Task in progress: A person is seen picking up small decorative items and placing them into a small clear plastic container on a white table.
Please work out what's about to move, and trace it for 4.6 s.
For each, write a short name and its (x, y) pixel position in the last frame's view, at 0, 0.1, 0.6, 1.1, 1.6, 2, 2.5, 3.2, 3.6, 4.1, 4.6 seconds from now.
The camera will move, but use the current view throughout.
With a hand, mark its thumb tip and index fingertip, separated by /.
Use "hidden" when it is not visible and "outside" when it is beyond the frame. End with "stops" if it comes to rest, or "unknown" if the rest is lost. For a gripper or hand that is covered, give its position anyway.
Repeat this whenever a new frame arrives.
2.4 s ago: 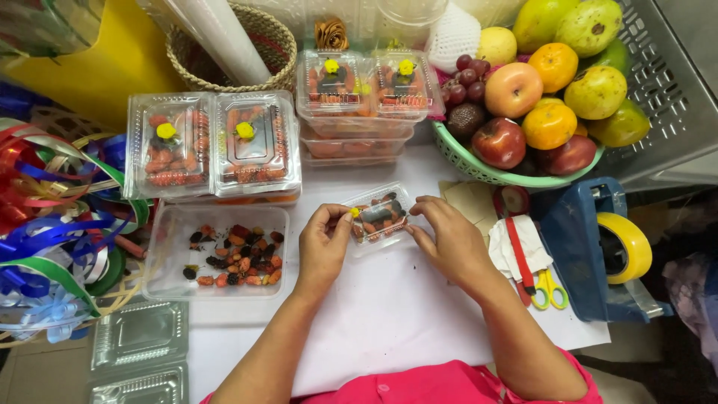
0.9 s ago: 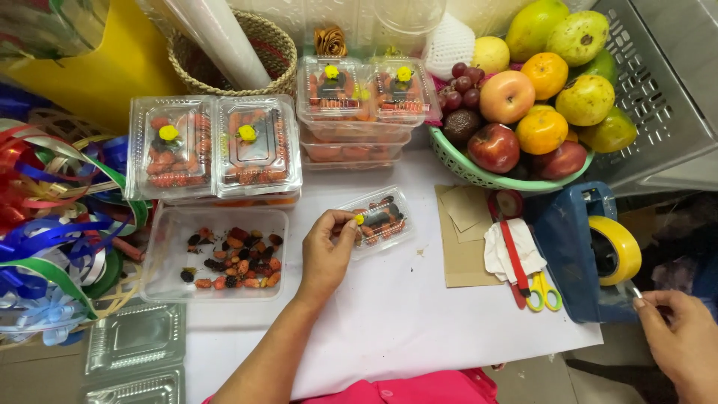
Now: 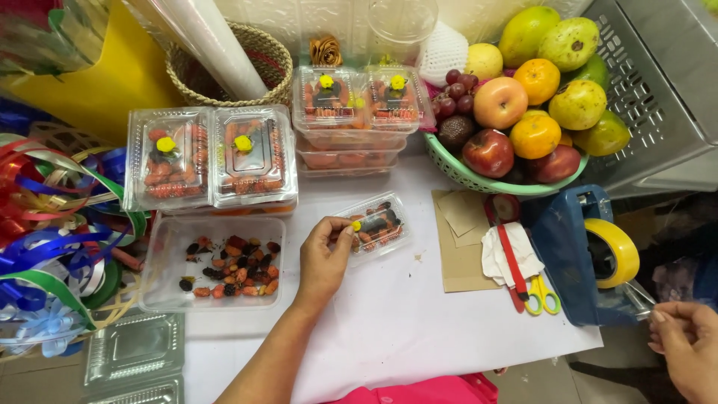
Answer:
small yellow artificial flower: (357, 226) (357, 224) (356, 225) (355, 225) (355, 226) (356, 225) (355, 225) (354, 225) (354, 225) (361, 228) (404, 261)
piece of clear tape: (641, 300) (638, 299) (634, 302) (635, 304) (634, 304) (635, 303) (634, 303) (636, 306) (651, 318) (512, 231) (418, 216)
left hand: (350, 229)/(354, 227) (351, 229)/(353, 228) (349, 230)/(353, 229) (349, 230)/(352, 227) (349, 230)/(353, 228) (349, 230)/(353, 228) (349, 229)/(352, 228) (349, 229)/(352, 228) (348, 229)/(353, 227) (354, 234)/(358, 229) (364, 238)/(369, 230)
right hand: (656, 312)/(657, 307) (653, 314)/(652, 310) (648, 318)/(655, 313) (645, 319)/(655, 312) (643, 318)/(652, 311) (641, 318)/(653, 312) (638, 318)/(659, 313) (637, 322)/(650, 316) (649, 320)/(671, 315) (517, 243)/(531, 223) (423, 217)/(428, 196)

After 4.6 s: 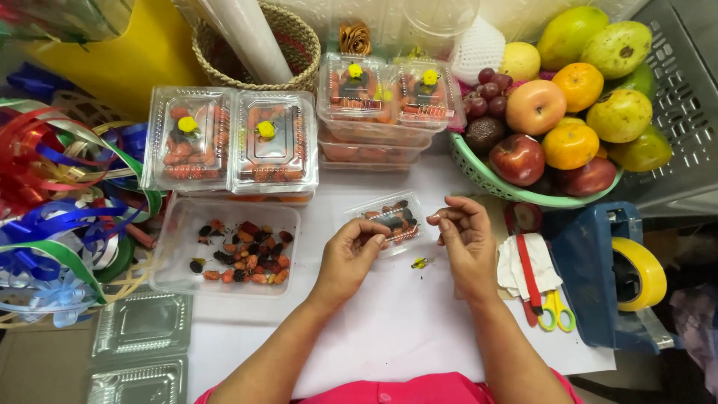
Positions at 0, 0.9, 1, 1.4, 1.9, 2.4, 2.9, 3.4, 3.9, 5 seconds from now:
small yellow artificial flower: (420, 264) hidden hidden hidden hidden hidden hidden hidden (421, 259) (410, 252)
piece of clear tape: (439, 219) (394, 238) (395, 238) (398, 240) (397, 237) (396, 239) (392, 239) (397, 244) (447, 216) (419, 235)
left hand: (380, 236)/(387, 229) (391, 245)/(390, 248) (389, 244)/(389, 248) (394, 245)/(394, 244) (393, 242)/(393, 240) (390, 244)/(390, 245) (387, 248)/(388, 251) (389, 250)/(392, 253) (424, 276)/(428, 267) (408, 255)/(407, 247)
right hand: (443, 221)/(451, 199) (405, 248)/(405, 224) (404, 245)/(404, 224) (405, 248)/(406, 225) (409, 243)/(410, 222) (402, 248)/(403, 224) (403, 244)/(396, 235) (408, 241)/(404, 243) (453, 217)/(448, 209) (423, 241)/(428, 221)

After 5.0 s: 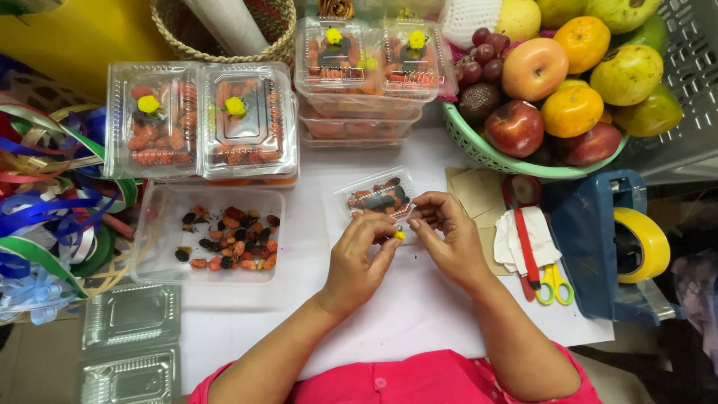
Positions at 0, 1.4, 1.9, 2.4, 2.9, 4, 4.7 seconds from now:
small yellow artificial flower: (399, 235) (393, 232) (391, 227) (382, 219) (386, 222) (389, 227) (391, 228)
piece of clear tape: (411, 215) (403, 230) (396, 233) stops
left hand: (398, 237)/(396, 229) (385, 232)/(388, 225) (385, 227)/(392, 219) (376, 222)/(382, 215) (383, 223)/(382, 219) (386, 228)/(386, 223) (387, 229)/(387, 224)
right hand: (415, 221)/(419, 200) (408, 243)/(409, 226) (404, 243)/(401, 226) (409, 235)/(404, 215) (401, 241)/(405, 222) (400, 233)/(413, 217) (398, 233)/(414, 215)

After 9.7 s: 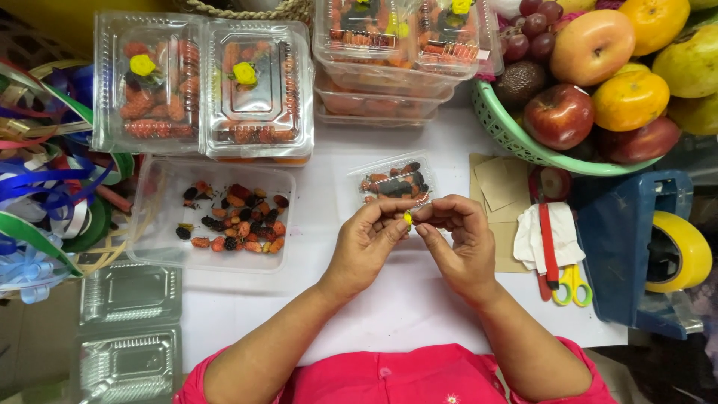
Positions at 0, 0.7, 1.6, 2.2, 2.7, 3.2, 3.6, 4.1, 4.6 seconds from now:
left hand: (406, 222)/(411, 204) (405, 220)/(406, 208) (407, 220)/(408, 203) (405, 223)/(410, 213) (402, 217)/(403, 214) (394, 212)/(396, 212) (395, 213)/(397, 212) (399, 214)/(399, 216) (392, 209)/(397, 210)
right hand: (422, 228)/(439, 204) (416, 232)/(433, 203) (420, 228)/(434, 203) (418, 228)/(431, 201) (422, 225)/(427, 194) (419, 228)/(423, 196) (421, 225)/(420, 200) (423, 222)/(421, 202) (424, 224)/(425, 206)

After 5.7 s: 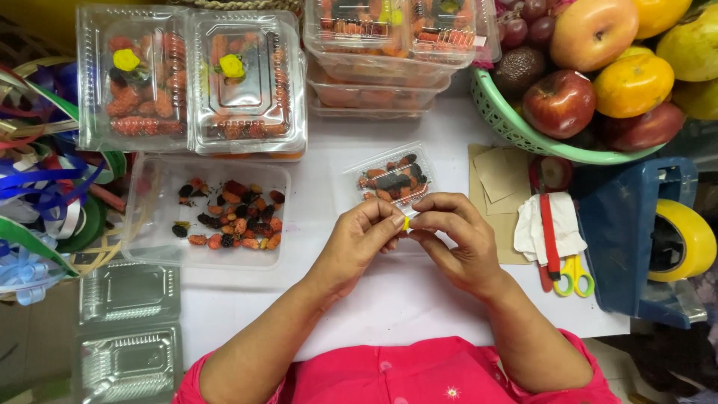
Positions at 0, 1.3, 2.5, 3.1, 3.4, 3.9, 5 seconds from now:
small yellow artificial flower: (405, 223) (407, 227) (409, 225) (410, 225) (402, 216) (406, 220) (418, 196)
left hand: (400, 217)/(404, 223) (401, 221)/(405, 226) (404, 228)/(404, 220) (404, 226)/(404, 222) (397, 218)/(399, 213) (403, 221)/(403, 218) (384, 207)/(378, 171)
right hand: (413, 229)/(412, 221) (413, 230)/(410, 234) (410, 232)/(415, 219) (413, 234)/(416, 216) (420, 224)/(419, 204) (411, 227)/(414, 213) (428, 199)/(427, 191)

